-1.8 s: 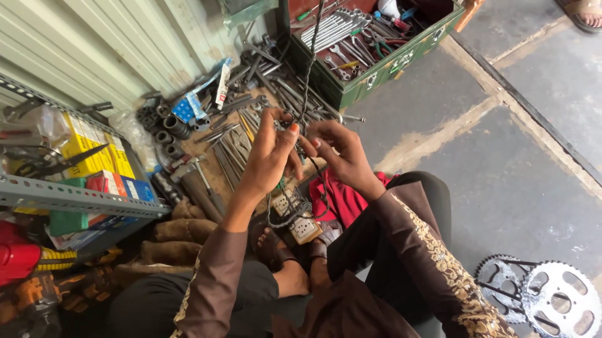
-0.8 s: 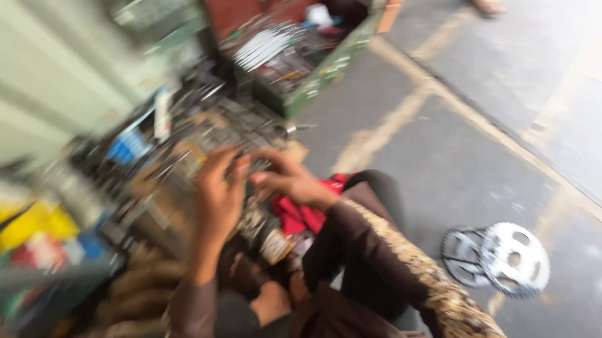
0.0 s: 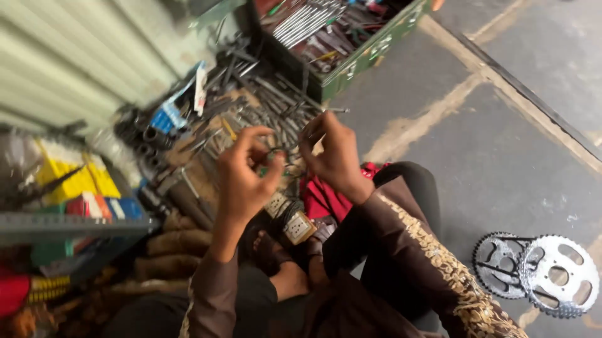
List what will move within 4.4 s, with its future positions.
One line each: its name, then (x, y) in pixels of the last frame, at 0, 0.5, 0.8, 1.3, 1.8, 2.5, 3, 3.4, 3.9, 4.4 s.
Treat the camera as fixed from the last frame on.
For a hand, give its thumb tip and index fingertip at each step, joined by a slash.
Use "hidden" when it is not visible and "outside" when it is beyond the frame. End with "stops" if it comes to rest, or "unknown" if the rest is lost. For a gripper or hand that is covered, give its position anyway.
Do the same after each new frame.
twisted black electrical cord: (287, 150) (298, 158) (299, 154) (334, 136) (300, 130) (327, 141) (333, 173) (287, 126) (295, 129) (283, 117)
left hand: (278, 149)/(273, 138) (299, 176)/(297, 174) (307, 187)/(297, 188) (217, 210)/(214, 212) (147, 221)/(135, 225) (168, 253)/(152, 258) (227, 262)/(212, 252) (232, 176)/(250, 164) (283, 72)/(298, 82) (251, 54)/(264, 60)
right hand: (301, 142)/(311, 130) (305, 144)/(291, 143) (303, 125)/(306, 128) (442, 50)/(445, 64) (457, 35)/(461, 48) (469, 36)/(469, 50) (426, 27)/(420, 24) (286, 130)/(282, 129) (296, 139)/(293, 145) (297, 129)/(286, 139)

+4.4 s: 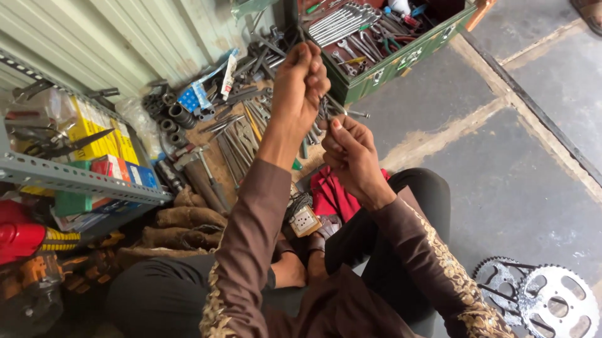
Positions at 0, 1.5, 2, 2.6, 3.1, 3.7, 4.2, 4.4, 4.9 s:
twisted black electrical cord: (323, 108) (314, 159) (291, 148) (294, 158) (285, 164) (283, 163) (264, 166) (255, 165) (282, 153)
left hand: (302, 44)/(313, 51) (301, 176)/(306, 177) (267, 156)/(270, 147) (288, 167)/(292, 159) (259, 154)/(256, 149) (280, 164)/(281, 161) (232, 139)/(241, 135) (214, 136)/(214, 124) (275, 158)/(272, 142)
right hand: (336, 121)/(323, 129) (419, 91)/(447, 73) (300, 168)/(303, 170) (301, 173)/(304, 190) (310, 174)/(315, 190) (339, 114)/(343, 110) (273, 203)/(280, 172) (276, 192)/(280, 187) (281, 185)/(287, 188)

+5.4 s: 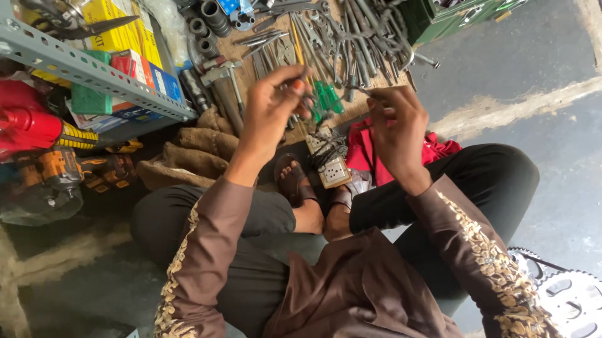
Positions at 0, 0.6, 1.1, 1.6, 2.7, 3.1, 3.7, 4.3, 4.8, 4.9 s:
twisted black electrical cord: (339, 86) (327, 106) (316, 102) (323, 113) (366, 105) (352, 108) (347, 102) (336, 103) (328, 99) (327, 97)
left hand: (303, 86)/(310, 73) (312, 88)/(308, 87) (262, 61)/(259, 56) (262, 65)/(258, 59) (339, 125)/(336, 115) (337, 119)/(335, 110) (347, 130)/(353, 122) (317, 103)/(317, 89) (310, 100)/(304, 89) (313, 98)/(308, 87)
right hand: (372, 103)/(370, 94) (336, 138)/(333, 139) (349, 137)/(338, 121) (356, 114)/(358, 106) (369, 106)/(376, 103) (335, 145)/(346, 117) (353, 134)/(346, 96) (347, 126)/(344, 111) (341, 136)/(336, 128) (336, 138)/(331, 131)

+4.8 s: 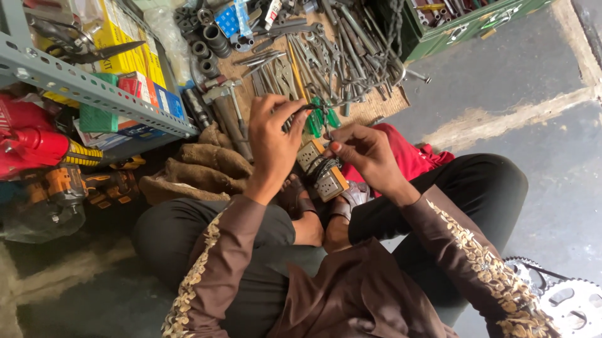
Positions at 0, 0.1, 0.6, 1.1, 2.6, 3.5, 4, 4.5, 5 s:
twisted black electrical cord: (323, 111) (322, 109) (357, 128) (338, 120) (339, 115) (328, 137) (348, 124) (379, 103) (399, 86)
left hand: (306, 112)/(300, 102) (308, 110)/(303, 100) (347, 136)/(350, 124) (319, 117)/(321, 110) (289, 110)/(284, 107) (335, 148)/(338, 151) (335, 143)/(330, 133) (348, 155)/(345, 143) (304, 156)/(298, 133)
right hand: (336, 145)/(331, 139) (331, 148)/(327, 141) (333, 143)/(338, 120) (339, 135)/(347, 131) (378, 113)/(380, 101) (334, 139)/(329, 122) (366, 118)/(364, 114) (425, 54)/(431, 47) (506, 21)/(514, 12)

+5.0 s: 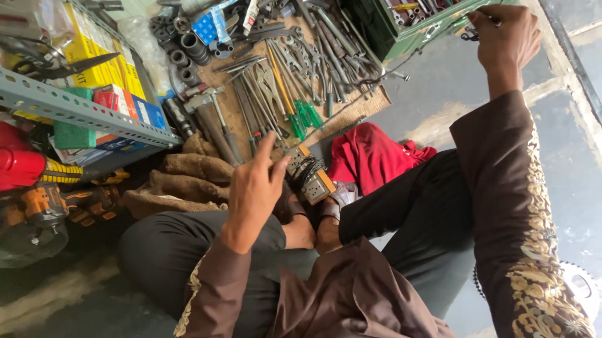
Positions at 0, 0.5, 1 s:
twisted black electrical cord: (376, 84) (375, 91) (367, 107)
left hand: (287, 158)/(279, 136) (231, 175)/(229, 165) (127, 177)/(122, 179)
right hand: (474, 16)/(481, 8) (496, 27)/(502, 23) (557, 55)/(557, 57)

